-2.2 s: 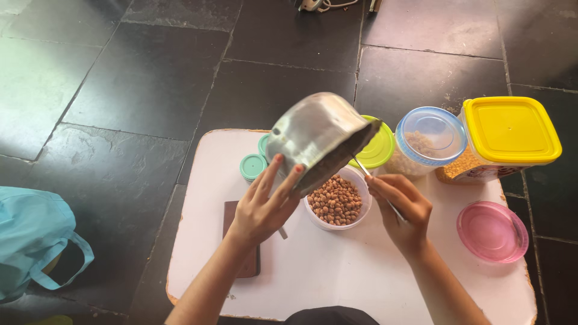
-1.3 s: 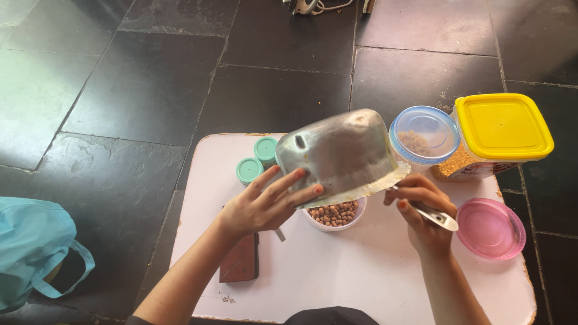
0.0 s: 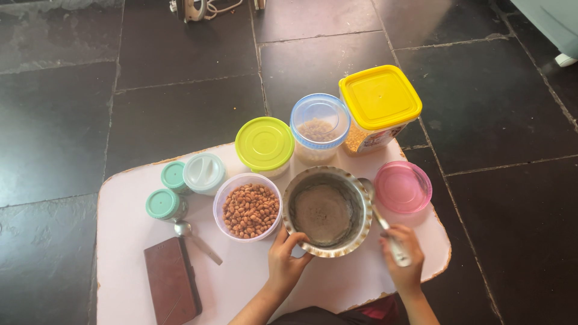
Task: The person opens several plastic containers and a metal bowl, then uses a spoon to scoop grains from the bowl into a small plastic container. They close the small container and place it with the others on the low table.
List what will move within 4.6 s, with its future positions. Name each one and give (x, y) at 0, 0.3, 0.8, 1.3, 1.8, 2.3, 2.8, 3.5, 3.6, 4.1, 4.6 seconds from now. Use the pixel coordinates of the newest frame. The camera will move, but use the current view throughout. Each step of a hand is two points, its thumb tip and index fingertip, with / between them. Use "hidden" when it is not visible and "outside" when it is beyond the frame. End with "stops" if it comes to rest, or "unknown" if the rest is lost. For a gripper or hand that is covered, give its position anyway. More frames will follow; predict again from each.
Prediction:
large steel spoon: (382, 221) (372, 244) (359, 260) stops
pink round lid: (403, 188) (403, 188) (406, 177) (275, 204) (245, 216) (251, 219) (250, 219) (259, 227) (262, 232) (265, 237) (276, 249)
clear container of peanuts: (248, 209) (248, 209) (248, 209) (234, 221) (247, 230) (255, 227) (254, 229) (258, 238) (261, 241) (264, 246) (274, 256)
tiny teal jar: (175, 176) (175, 176) (175, 176) (175, 176) (175, 176) (175, 176) (175, 176) (175, 176) (175, 176) (197, 210) (216, 254)
left hand: (315, 252)/(305, 241) (313, 247)/(301, 218) (256, 251)/(256, 244) (248, 253)/(213, 228) (263, 258)/(205, 216) (280, 244)/(220, 213) (280, 246)/(225, 213) (220, 220)/(199, 183) (210, 211)/(186, 168) (216, 225)/(205, 190) (243, 241)/(235, 221)
right hand: (383, 240)/(390, 228) (385, 258)/(373, 231) (394, 195)/(400, 190) (287, 172)/(284, 171) (222, 240)/(205, 209) (221, 221)/(239, 181) (241, 260)/(216, 220) (246, 268)/(223, 214) (251, 274)/(226, 219) (252, 277)/(229, 223) (264, 290)/(238, 234)

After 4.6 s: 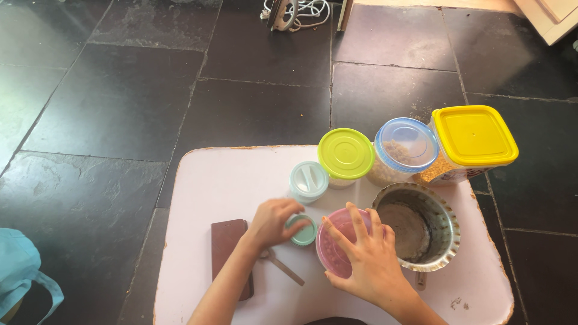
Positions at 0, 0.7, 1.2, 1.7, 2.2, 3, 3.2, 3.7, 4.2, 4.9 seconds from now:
metal bowl: (415, 227) (415, 227) (415, 227) (415, 227) (415, 227) (373, 210) (374, 212) (378, 214) (414, 209) (414, 209)
pink round lid: (349, 241) (347, 239) (343, 221) (340, 194) (347, 139) (359, 136) stops
clear container of peanuts: (345, 247) (344, 246) (340, 230) (338, 205) (340, 163) (351, 165) stops
small translucent blue container: (308, 190) (260, 181) (263, 178) (263, 178) (263, 178) (263, 178) (263, 178) (270, 183) (278, 205) (375, 219)
small pale blue lid: (309, 179) (258, 172) (259, 170) (259, 170) (259, 170) (259, 170) (259, 170) (263, 173) (267, 198) (374, 212)
container with lime green lid: (346, 155) (346, 155) (338, 156) (292, 151) (289, 146) (297, 147) stops
tiny teal jar: (301, 229) (319, 214) stops
tiny teal jar: (239, 182) (239, 182) (239, 182) (239, 182) (239, 182) (269, 212) (273, 215) (291, 220) stops
left hand: (310, 226)/(305, 206) (300, 183)/(294, 151) (315, 173)/(328, 157) (273, 175)/(283, 156) (275, 174)/(284, 155) (281, 221)/(257, 201) (293, 231)/(271, 212) (270, 196)/(250, 169) (284, 215)/(222, 206) (375, 243)/(350, 190)
right hand: (330, 277)/(320, 217) (328, 273)/(319, 216) (324, 253)/(316, 199) (324, 225)/(318, 176) (324, 162)/(326, 119) (342, 249)/(337, 220) (347, 255)/(338, 228) (352, 263)/(347, 243) (355, 241)/(356, 213) (350, 231)/(355, 197)

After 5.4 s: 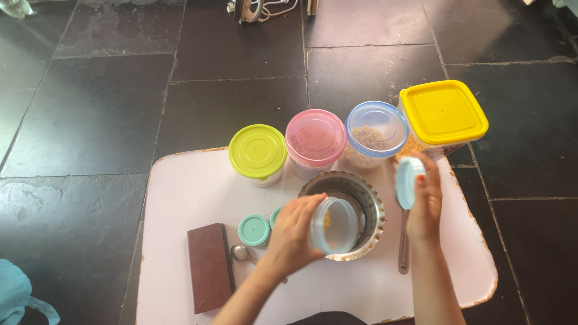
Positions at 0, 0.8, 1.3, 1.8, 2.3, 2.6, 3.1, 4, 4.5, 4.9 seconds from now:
metal bowl: (346, 215) (346, 215) (346, 215) (346, 215) (346, 215) (346, 215) (346, 215) (336, 218) stops
large steel spoon: (404, 237) (404, 237) (404, 237) (404, 237) (404, 237) (404, 237) (407, 221) (421, 214) (376, 218) (379, 225)
small translucent blue container: (332, 226) (345, 192) (347, 199) (326, 203) (396, 188) (451, 212) (449, 218) stops
small pale blue lid: (409, 182) (390, 196) (389, 208) stops
left hand: (331, 247)/(323, 196) (316, 194)/(373, 201) (344, 223)/(379, 235) (343, 225)/(308, 177) (342, 238)/(330, 198) (334, 255)/(325, 221) (293, 232)/(285, 201) (315, 255)/(306, 240) stops
right hand: (420, 177)/(414, 156) (388, 200)/(391, 186) (352, 252)/(384, 204) (334, 246)/(380, 189) (379, 222)/(426, 182) (435, 222)/(472, 193) (395, 241)/(406, 243) (433, 244)/(435, 246) (398, 236)/(397, 227) (398, 219)/(387, 218)

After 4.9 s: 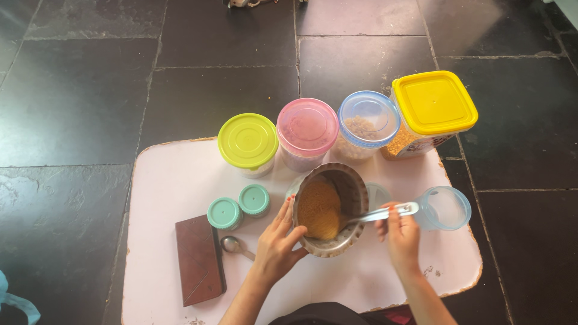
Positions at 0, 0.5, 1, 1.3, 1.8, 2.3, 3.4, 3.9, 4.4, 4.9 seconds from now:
metal bowl: (329, 209) (327, 210) (327, 211) (327, 209) (328, 210) (343, 209) (368, 203) (368, 203) (378, 202) (373, 203)
large steel spoon: (373, 215) (348, 213) (347, 226) (343, 229) (357, 217) (378, 201) (378, 201) (384, 192) (416, 199) (425, 194)
small translucent blue container: (442, 209) (442, 209) (442, 209) (442, 209) (442, 209) (442, 209) (295, 230) (296, 213) stops
left hand: (310, 246)/(302, 232) (316, 249)/(302, 227) (315, 263)/(294, 221) (309, 258)/(295, 234) (313, 252)/(293, 214) (311, 244)/(296, 212) (310, 242)/(283, 211) (333, 271)/(325, 249) (359, 243)/(352, 224) (343, 237)/(345, 226)
right hand: (391, 209)/(380, 208) (368, 234)/(365, 225) (371, 234)/(365, 224) (360, 240)/(356, 229) (378, 230)/(373, 223) (444, 214)/(455, 208) (396, 199)/(407, 182) (413, 178)/(413, 168) (432, 220)/(430, 212) (439, 214)/(437, 206)

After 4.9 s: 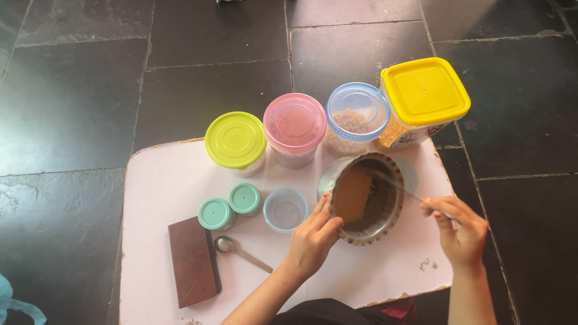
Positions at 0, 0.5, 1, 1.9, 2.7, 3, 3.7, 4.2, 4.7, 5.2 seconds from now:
large steel spoon: (406, 191) (394, 215) (383, 205) (407, 209) (390, 209) (401, 225) (382, 211) (395, 215) (415, 196) (381, 216)
small translucent blue container: (285, 210) (285, 210) (285, 210) (292, 204) (342, 192) (302, 196) (280, 220) stops
left hand: (336, 233)/(337, 223) (338, 236)/(337, 227) (337, 246)/(330, 229) (307, 220)/(271, 193) (344, 219)/(325, 175) (322, 215)/(275, 181) (327, 248)/(307, 206) (330, 236)/(332, 207) (332, 229)/(339, 214) (335, 234)/(337, 212)
right hand: (431, 208)/(429, 199) (427, 208)/(416, 208) (429, 211)/(415, 208) (465, 217)/(451, 213) (428, 223)/(415, 214) (463, 271)/(464, 251) (395, 226)/(392, 217) (415, 226)/(410, 217) (430, 207)/(429, 200) (415, 221)/(401, 218)

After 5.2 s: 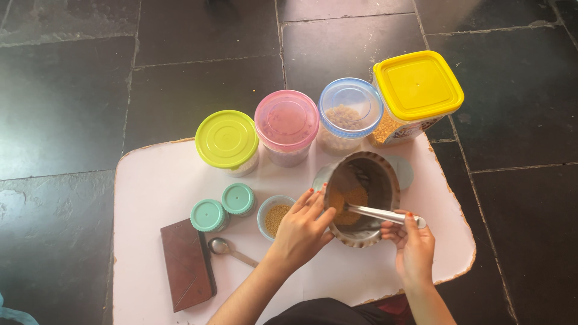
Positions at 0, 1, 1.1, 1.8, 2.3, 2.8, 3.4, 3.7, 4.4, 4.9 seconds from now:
metal bowl: (359, 199) (343, 191) (343, 191) (343, 191) (343, 191) (343, 191) (343, 191) (343, 191) (357, 194) (354, 193)
large steel spoon: (375, 213) (387, 202) (388, 202) (397, 199) (412, 182) (347, 208) (391, 195) (389, 190) (373, 197) (386, 206)
small translucent blue container: (275, 217) (275, 217) (275, 217) (268, 210) (307, 185) (293, 187) (269, 218) stops
left hand: (330, 232)/(332, 210) (288, 244)/(271, 209) (290, 244)/(278, 205) (292, 225)/(245, 196) (327, 205)/(314, 170) (320, 203)/(270, 174) (290, 231)/(247, 205) (311, 237)/(282, 197) (316, 210)/(321, 202) (311, 209)/(315, 204)
right hand: (410, 216)/(397, 214) (433, 208)/(418, 206) (434, 208)/(420, 205) (448, 204)/(432, 200) (474, 184)/(453, 185) (392, 251)/(388, 231) (429, 207)/(418, 198) (417, 208)/(414, 198) (394, 221)/(388, 211) (404, 222)/(399, 212)

